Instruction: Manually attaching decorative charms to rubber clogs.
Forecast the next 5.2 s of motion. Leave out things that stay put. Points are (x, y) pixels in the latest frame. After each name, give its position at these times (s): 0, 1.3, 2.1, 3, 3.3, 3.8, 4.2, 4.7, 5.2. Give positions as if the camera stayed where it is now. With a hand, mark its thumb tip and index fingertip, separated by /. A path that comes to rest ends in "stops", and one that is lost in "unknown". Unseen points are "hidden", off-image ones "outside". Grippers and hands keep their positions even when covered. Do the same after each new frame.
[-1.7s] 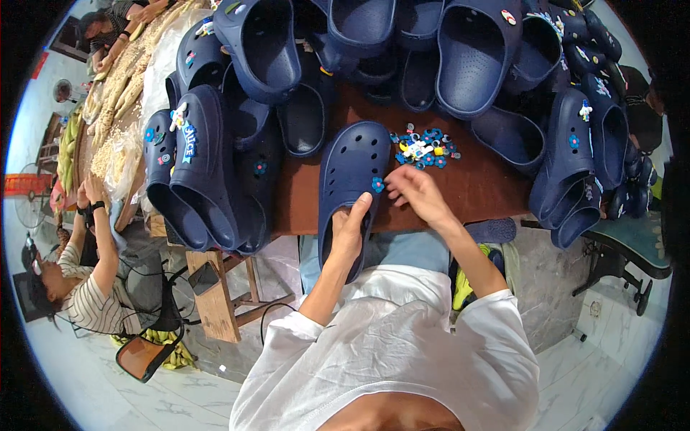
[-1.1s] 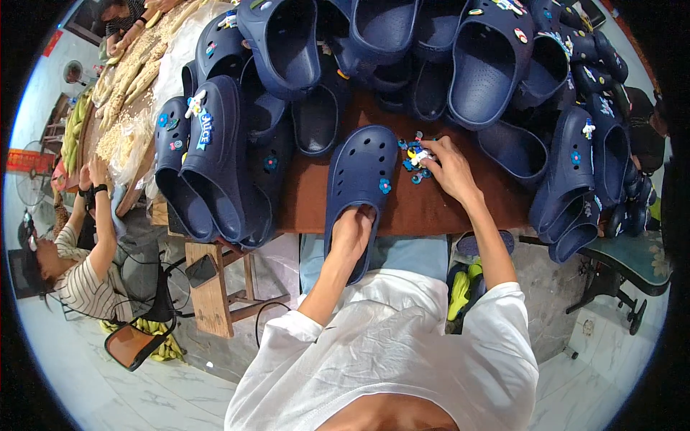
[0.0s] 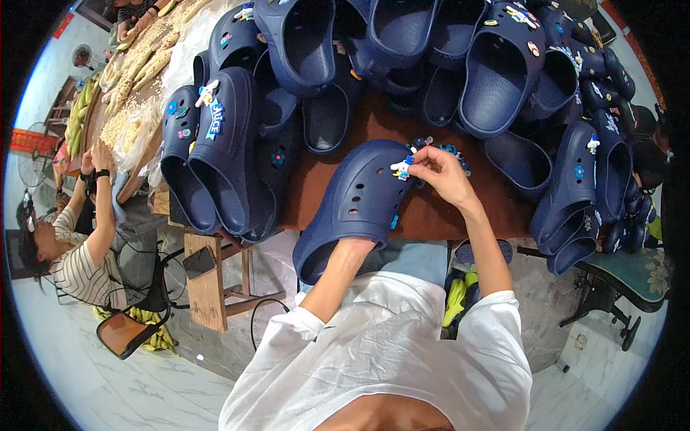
white cartoon dog charm: (402, 168) (400, 178) (395, 176) (381, 175) (379, 174) (373, 168) (368, 167) (391, 169) hidden
right hand: (409, 170)/(410, 166) (403, 181)/(405, 162) (391, 189)/(401, 164) (445, 189)/(448, 178) (461, 182)/(466, 166) (435, 175)/(436, 163) (428, 181)/(432, 165) (433, 178)/(432, 167) (384, 206)/(385, 196)

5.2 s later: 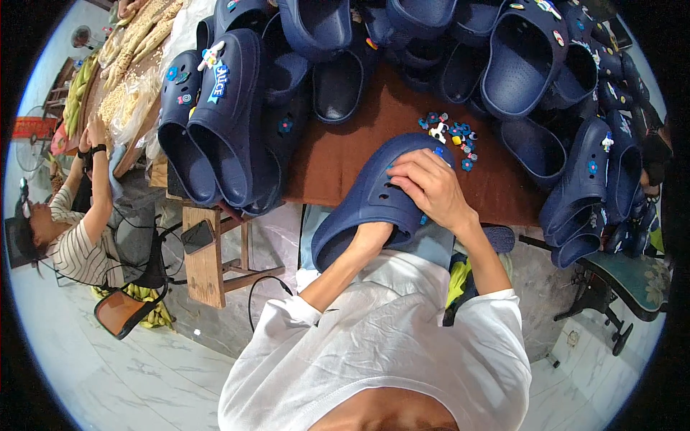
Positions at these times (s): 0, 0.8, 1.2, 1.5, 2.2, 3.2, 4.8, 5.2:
navy rubber clog with flower charms: (367, 192) (374, 200) (370, 194) (373, 190) (372, 196) (381, 195) (381, 192) (400, 191)
white cartoon dog charm: hidden hidden (444, 186) (448, 186) (429, 196) (439, 198) hidden (456, 189)
blue flower charm: (389, 170) (405, 174) (400, 172) (408, 172) (376, 182) (384, 182) (400, 187) (392, 177)
small blue charm: hidden hidden hidden hidden hidden (466, 165) hidden (380, 189)
right hand: (397, 181)/(398, 171) (407, 183)/(405, 138) (403, 180)/(403, 139) (410, 174)/(409, 138) (446, 147)/(442, 138) (466, 169)/(471, 161) (426, 206)/(420, 198) (441, 224)/(443, 217)

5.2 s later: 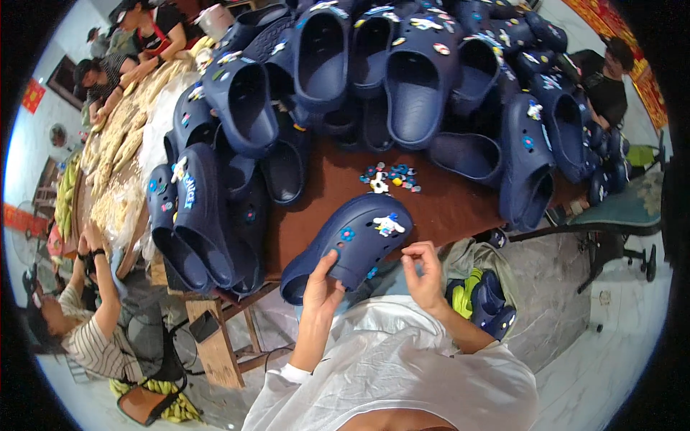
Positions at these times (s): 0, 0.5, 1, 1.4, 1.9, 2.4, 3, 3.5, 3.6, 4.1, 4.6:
navy rubber clog with flower charms: (350, 242) (397, 231) (446, 194) (514, 136) (519, 106) (513, 109) stops
navy rubber clog with lettering charm: (203, 213) (203, 213) (203, 213) (203, 213) (203, 213) (203, 213) (203, 213) (203, 213) (203, 213) (198, 207) (290, 238)
white cartoon dog charm: (388, 224) (432, 206) (471, 151) (534, 74) (524, 60) stops
blue flower charm: (347, 234) (379, 220) (417, 180) (503, 85) hidden hidden hidden hidden hidden hidden hidden
small blue charm: (340, 247) (368, 243) (409, 209) (499, 98) hidden hidden hidden hidden hidden hidden hidden
yellow pumpkin charm: hidden hidden hidden hidden hidden hidden hidden hidden hidden (177, 218) (273, 216)
left hand: (330, 251)/(334, 245) (364, 243)/(375, 236) (404, 247)/(422, 238) (377, 271)/(379, 260) (356, 271)/(356, 261) (360, 274)/(361, 264) (338, 264)/(337, 253) (241, 262)/(218, 252) (234, 256)/(206, 247) (233, 238)/(213, 230) (313, 290)/(300, 281)
right hand: (404, 258)/(403, 252) (355, 308)/(361, 290) (411, 282)/(423, 250) (499, 192)/(496, 175) (520, 134)/(523, 139) (508, 146)/(524, 142) (461, 222)/(463, 211) (400, 213)/(400, 202) stops

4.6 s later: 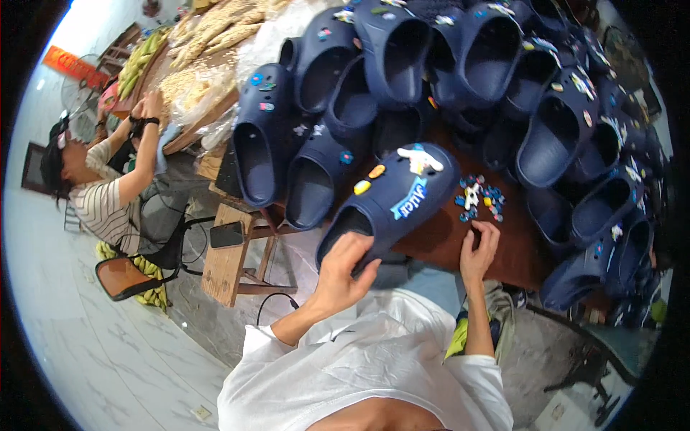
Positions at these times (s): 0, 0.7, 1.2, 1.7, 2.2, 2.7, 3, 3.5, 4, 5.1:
navy rubber clog with lettering charm: (388, 203) (411, 224) (414, 222) (415, 220) (412, 225) (410, 229) (411, 229) (412, 228) (417, 227) (419, 231)
small round pink and blue charm: hidden hidden hidden (451, 214) (448, 219) (446, 224) (447, 224) (448, 224) (449, 224) (457, 232)
yellow pumpkin charm: (376, 171) (403, 203) (403, 204) (402, 208) (408, 219) (405, 222) (407, 222) (406, 220) (408, 215) (415, 223)
round yellow eyeball charm: (362, 186) (395, 217) (394, 216) (395, 222) (400, 238) (398, 241) (398, 240) (398, 238) (398, 230) (404, 240)
left hand: (375, 260)/(369, 246) (416, 248)/(412, 232) (406, 223)/(414, 206) (407, 235)/(418, 215) (416, 252)/(417, 257) (413, 263)/(411, 267) (413, 259)/(413, 261) (414, 254)/(417, 254) (409, 245)/(421, 234) (421, 257)/(421, 236)
right hand: (471, 233)/(476, 224) (471, 232)/(474, 223) (461, 221)/(465, 214) (451, 217)/(454, 211) (450, 219)/(453, 218) (449, 222)/(456, 209) (446, 224)/(455, 200) (446, 223)/(452, 200) (456, 218)/(454, 205) (466, 225)/(466, 212)

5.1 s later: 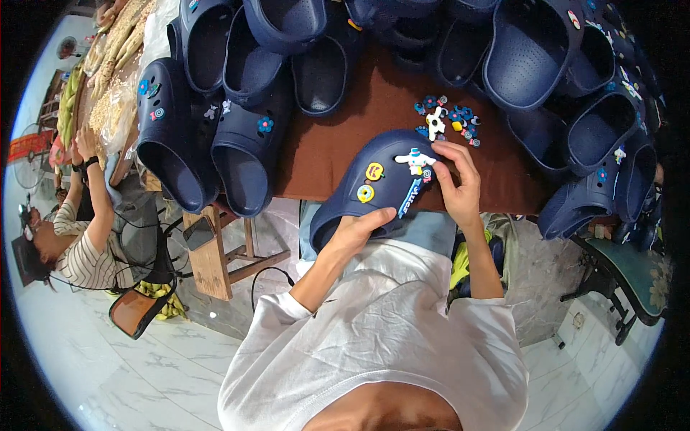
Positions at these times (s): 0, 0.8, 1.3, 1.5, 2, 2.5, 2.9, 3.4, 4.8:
small round pink and blue charm: (427, 173) (434, 191) hidden hidden hidden hidden hidden hidden hidden
yellow pumpkin charm: (374, 171) (384, 177) (399, 179) (398, 177) (397, 175) (403, 181) (403, 169) (402, 174) (413, 184)
round yellow eyeball charm: (365, 194) (372, 198) (387, 194) (385, 193) (385, 192) (392, 198) (389, 189) (387, 197) (393, 206)
left hand: (389, 212)/(386, 184) (368, 191)/(383, 183) (389, 193)/(390, 180) (389, 191)/(390, 178) (388, 191)/(392, 179) (396, 198)/(394, 180) (393, 189)/(392, 174) (373, 183)/(388, 180) (376, 199)/(392, 194)
right hand: (436, 163)/(433, 147) (442, 174)/(445, 159) (406, 190)/(400, 173) (409, 186)/(401, 170) (405, 184)/(399, 165) (404, 179)/(408, 170) (412, 165)/(419, 159) (413, 174)/(420, 167) (392, 220)/(405, 205)

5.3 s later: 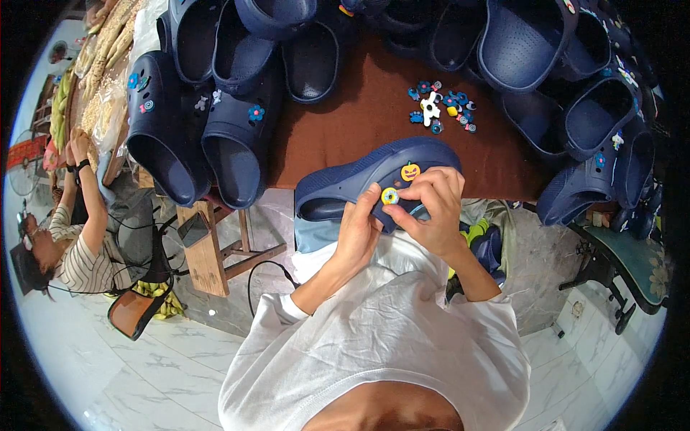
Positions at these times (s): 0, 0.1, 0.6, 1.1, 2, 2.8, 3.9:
yellow pumpkin charm: (410, 171) (411, 169) (411, 172) (395, 164) (393, 165) (413, 166) (424, 178)
round yellow eyeball charm: (390, 196) (391, 194) (388, 199) (374, 188) (372, 190) (390, 194) (400, 202)
small pink charm: hidden hidden hidden hidden (452, 129) (408, 185) (407, 187)
left hand: (373, 184)/(389, 177) (373, 183)/(389, 177) (372, 185)/(389, 182) (380, 187)/(380, 172) (376, 188)/(379, 172) (398, 196)/(399, 172) (411, 201)/(412, 201)
right hand: (387, 209)/(400, 193) (387, 207)/(399, 192) (382, 213)/(400, 197) (412, 189)/(416, 179) (451, 133)/(457, 125) (410, 195)/(407, 177) (417, 188)/(423, 164)

